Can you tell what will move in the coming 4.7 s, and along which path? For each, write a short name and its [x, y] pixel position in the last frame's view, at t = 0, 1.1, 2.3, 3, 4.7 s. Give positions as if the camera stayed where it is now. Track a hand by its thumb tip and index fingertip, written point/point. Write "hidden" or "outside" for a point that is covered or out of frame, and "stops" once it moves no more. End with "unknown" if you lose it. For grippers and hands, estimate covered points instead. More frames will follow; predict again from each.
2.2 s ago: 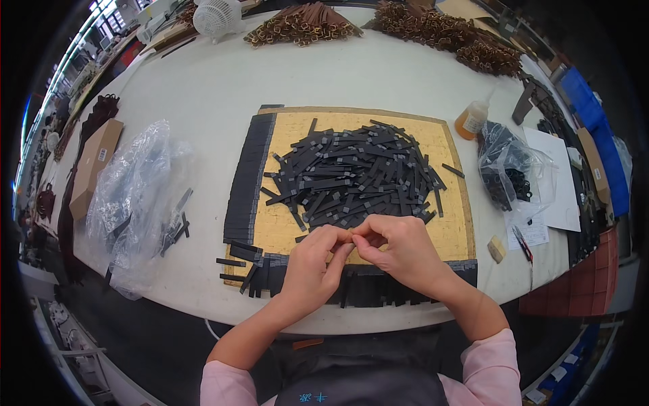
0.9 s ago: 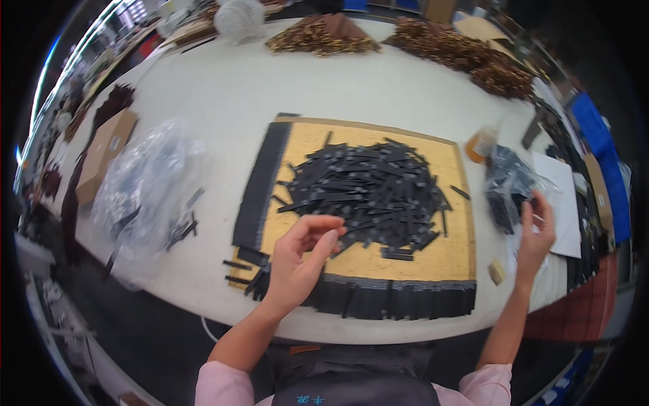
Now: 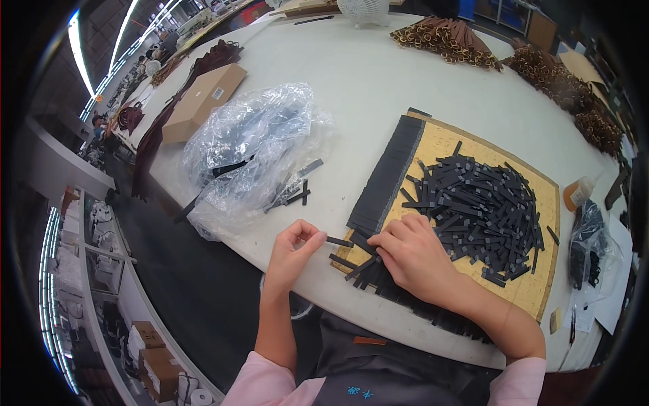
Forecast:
short black strip: [340, 242] [484, 273] [472, 269] [472, 280] [465, 270]
left hand: [326, 237]/[321, 240] [469, 281]/[480, 277] [466, 273]/[467, 270] [468, 276]/[466, 277] [461, 270]/[457, 270]
right hand: [382, 251]/[377, 241] [485, 280]/[475, 269] [477, 275]/[481, 268] [478, 282]/[478, 277] [469, 272]/[470, 276]

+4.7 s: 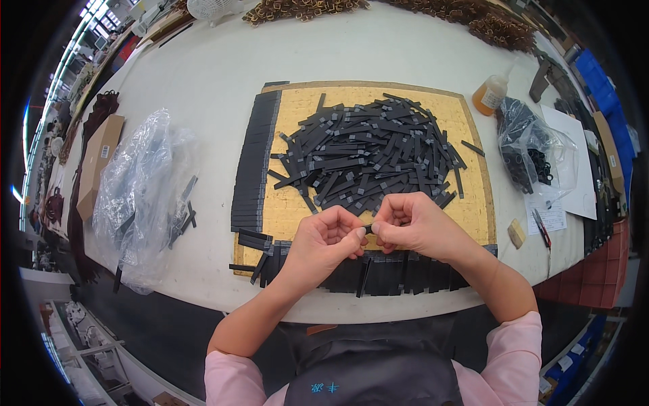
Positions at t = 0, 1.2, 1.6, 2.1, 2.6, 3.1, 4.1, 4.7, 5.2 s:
short black strip: [368, 229] [379, 242] [384, 250] [386, 253] [386, 253] [382, 245] [376, 246] stops
left hand: [363, 231]/[361, 231] [369, 250]/[369, 242] [368, 257]/[374, 248] [368, 261]/[378, 251] [369, 259]/[378, 250] [364, 252]/[372, 242] [370, 253]/[370, 237] [368, 248]/[372, 236] [364, 247]/[368, 239]
right hand: [374, 230]/[380, 233] [386, 247]/[389, 240] [393, 258]/[390, 246] [394, 257]/[394, 248] [394, 258]/[395, 252] [387, 261]/[389, 243] [378, 242]/[379, 249] [385, 240]/[379, 241] [373, 244]/[380, 242]

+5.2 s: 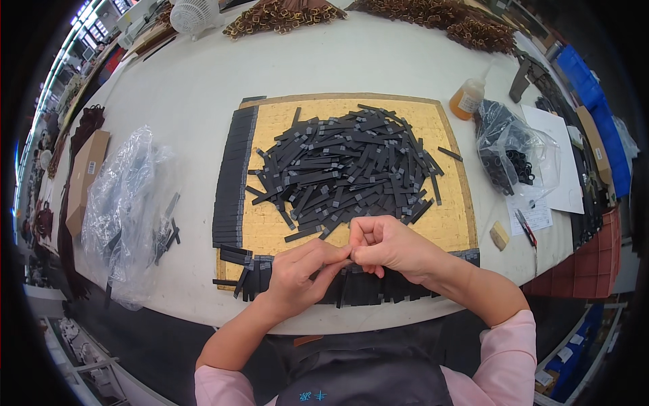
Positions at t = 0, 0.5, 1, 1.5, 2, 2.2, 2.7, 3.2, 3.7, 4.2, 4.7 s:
short black strip: [351, 256] [342, 244] [337, 233] [339, 234] [326, 229] [329, 226] [326, 229] [335, 237] [342, 242] [331, 243] [328, 239]
left hand: [341, 260]/[345, 252] [332, 248]/[336, 232] [331, 244]/[332, 233] [333, 242]/[333, 239] [325, 236]/[325, 231] [324, 234]/[323, 230] [316, 231]/[325, 227] [334, 247]/[336, 238] [339, 251]/[340, 243] [329, 246]/[331, 242] [328, 243]/[331, 242]
right hand: [350, 257]/[357, 254] [350, 249]/[350, 239] [344, 241]/[347, 232] [340, 236]/[345, 235] [342, 238]/[340, 228] [341, 238]/[340, 231] [335, 238]/[328, 217] [349, 241]/[337, 230] [352, 246]/[348, 235] [339, 242]/[342, 234] [338, 238]/[342, 233]

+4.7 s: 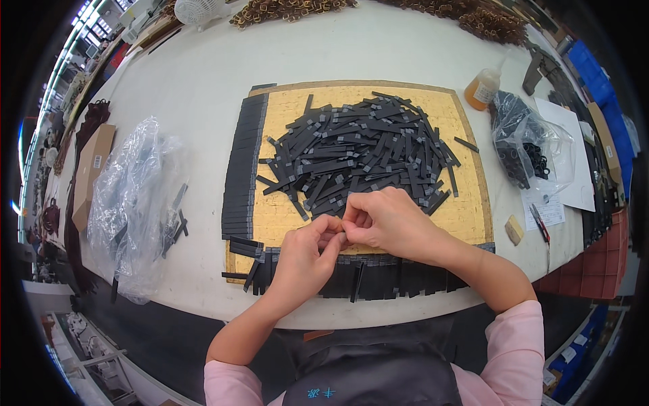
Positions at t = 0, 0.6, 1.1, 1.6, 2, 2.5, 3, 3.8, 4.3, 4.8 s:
short black strip: [343, 230] [354, 225] [362, 216] [362, 224] [356, 226] [353, 224] [358, 231] [349, 226] stops
left hand: [343, 235]/[345, 233] [342, 233]/[350, 221] [359, 228]/[360, 217] [354, 235]/[356, 227] [353, 237]/[353, 225] [350, 239]/[351, 226] [348, 242]/[349, 229] stops
right hand: [353, 230]/[357, 225] [363, 238]/[362, 218] [387, 229]/[400, 215] [378, 239]/[390, 239] [378, 234]/[397, 240] [379, 233]/[397, 240] [375, 240]/[388, 245] [380, 235]/[394, 238] [372, 240]/[384, 245] [371, 240]/[381, 238]

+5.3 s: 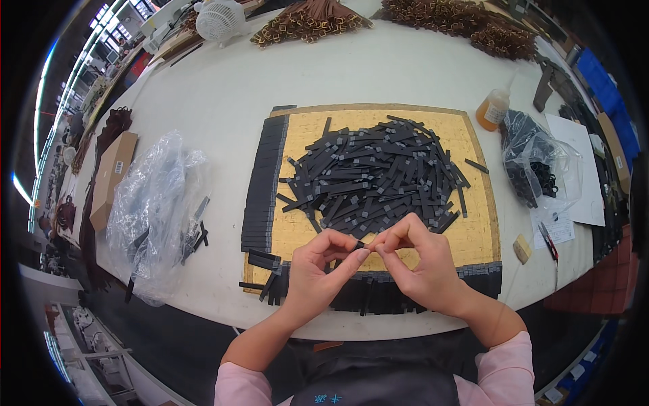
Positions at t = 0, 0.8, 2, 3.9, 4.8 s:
short black strip: [265, 254] [265, 254] [265, 254] [338, 251] [384, 259]
left hand: [360, 254]/[359, 246] [352, 245]/[352, 249] [353, 241]/[364, 238] [320, 258]/[326, 237] [375, 275]/[382, 269]
right hand: [385, 250]/[392, 246] [352, 260]/[359, 243] [365, 249]/[367, 230] [352, 254]/[354, 247] [389, 256]/[381, 260]

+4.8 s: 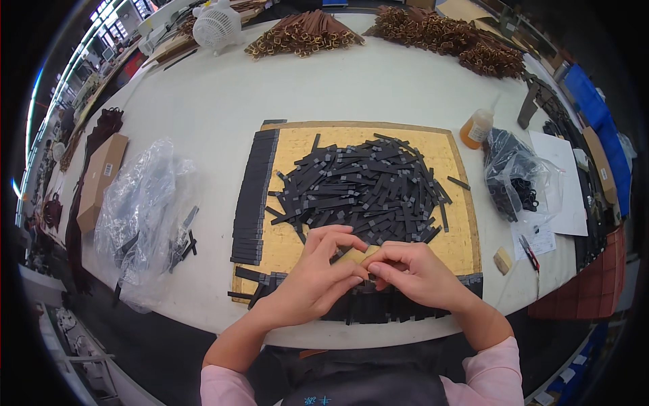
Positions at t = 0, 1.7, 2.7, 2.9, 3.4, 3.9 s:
short black strip: [367, 272] [358, 270] stops
left hand: [358, 287]/[366, 282] [357, 274]/[357, 272] [354, 268]/[350, 270] stops

